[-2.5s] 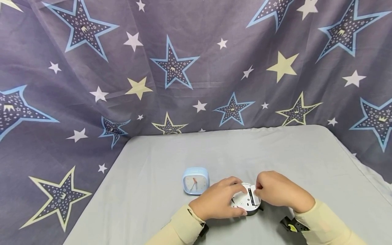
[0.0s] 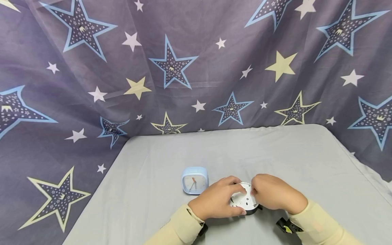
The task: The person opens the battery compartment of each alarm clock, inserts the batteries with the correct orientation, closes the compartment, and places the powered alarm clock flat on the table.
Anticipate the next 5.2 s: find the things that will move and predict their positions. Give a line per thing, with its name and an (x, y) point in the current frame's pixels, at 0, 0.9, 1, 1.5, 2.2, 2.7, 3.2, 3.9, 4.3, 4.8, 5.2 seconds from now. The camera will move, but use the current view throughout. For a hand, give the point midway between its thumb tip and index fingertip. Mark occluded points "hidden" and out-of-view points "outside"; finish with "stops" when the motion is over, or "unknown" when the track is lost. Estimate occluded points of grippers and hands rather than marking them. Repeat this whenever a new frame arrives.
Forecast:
left hand: (239, 202) (243, 202) (243, 203) (242, 203) (242, 203) (240, 205) (221, 197) (221, 194) (228, 191) (237, 181) (238, 177)
right hand: (250, 193) (249, 190) (248, 190) (248, 193) (247, 193) (247, 193) (247, 193) (256, 178) stops

